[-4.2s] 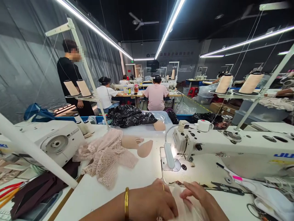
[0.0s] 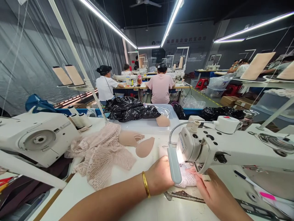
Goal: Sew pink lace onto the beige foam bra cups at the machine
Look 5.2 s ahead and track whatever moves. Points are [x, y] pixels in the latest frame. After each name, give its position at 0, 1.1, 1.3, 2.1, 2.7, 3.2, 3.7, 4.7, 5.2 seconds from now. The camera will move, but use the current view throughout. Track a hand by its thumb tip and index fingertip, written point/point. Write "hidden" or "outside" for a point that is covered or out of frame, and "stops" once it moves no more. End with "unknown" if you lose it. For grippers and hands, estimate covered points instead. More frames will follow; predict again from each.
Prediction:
beige foam bra cup: [184, 176] [184, 181] [184, 179] [184, 177] [185, 178] [185, 178] [183, 176] [171, 156] [169, 154]
pink lace piece: [185, 178] [183, 185] [183, 183] [181, 178] [183, 179] [182, 179] [162, 158] [163, 151] [156, 147]
right hand: [198, 177]/[193, 175] [197, 183]/[183, 175] [197, 180]/[183, 171] [197, 178]/[189, 171] [197, 175]/[192, 175] [196, 176]/[189, 173] [197, 189]/[191, 196] [190, 181]/[182, 176] unknown

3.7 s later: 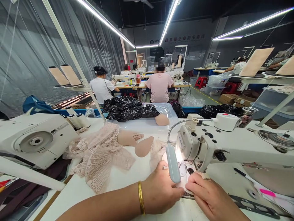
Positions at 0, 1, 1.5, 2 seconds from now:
beige foam bra cup: [182, 175] [169, 156] [165, 157] [165, 157]
pink lace piece: [161, 157] [161, 150] [156, 147] [156, 147]
pink lace piece: [123, 158] [123, 158] [123, 158] [117, 189]
right hand: [196, 188]/[191, 195] [189, 180]/[181, 175] unknown

